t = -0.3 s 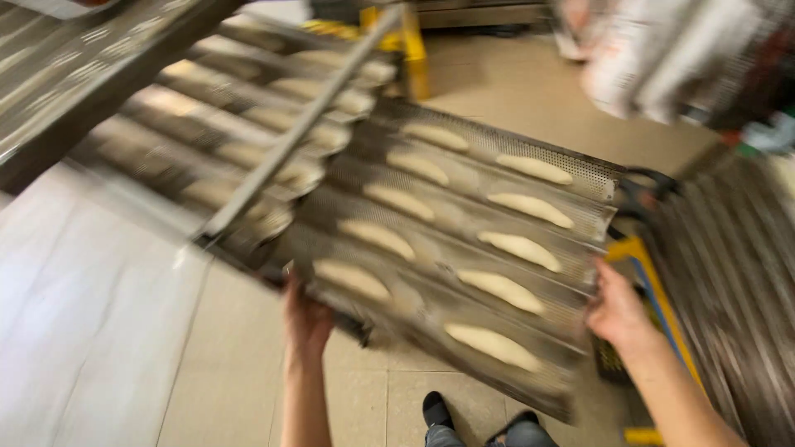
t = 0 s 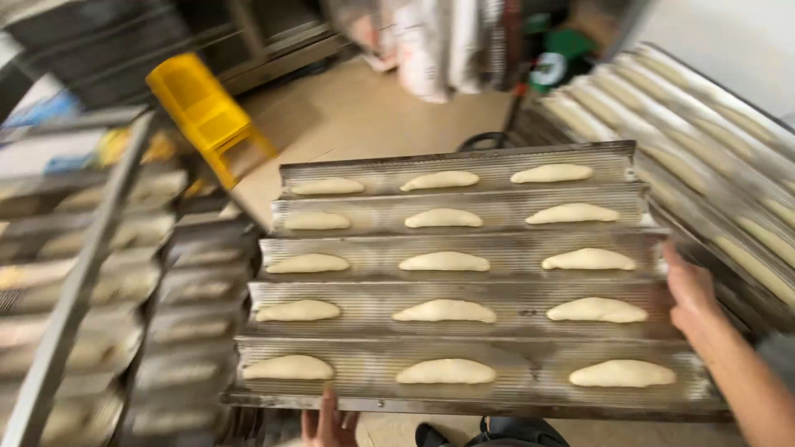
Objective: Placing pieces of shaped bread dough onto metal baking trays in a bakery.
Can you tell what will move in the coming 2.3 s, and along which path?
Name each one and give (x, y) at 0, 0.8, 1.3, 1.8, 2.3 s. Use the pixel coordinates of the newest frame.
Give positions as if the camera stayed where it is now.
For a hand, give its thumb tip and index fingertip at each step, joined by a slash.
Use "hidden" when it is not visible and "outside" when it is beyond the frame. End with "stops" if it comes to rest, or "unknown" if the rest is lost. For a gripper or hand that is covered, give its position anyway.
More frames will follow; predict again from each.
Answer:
perforated metal baking tray with dough: (457, 276) (549, 192) (565, 192) stops
shaped bread dough piece: (328, 186) (532, 26) (553, 9) outside (538, 6)
left hand: (320, 393)/(304, 386) (407, 143)/(405, 155) (427, 137)/(404, 159) (513, 9)/(519, 25) (562, 14)/(555, 48)
right hand: (667, 246)/(666, 261) (768, 317)/(751, 351) (787, 305)/outside (535, 35)/(543, 29) (542, 44)/(554, 32)

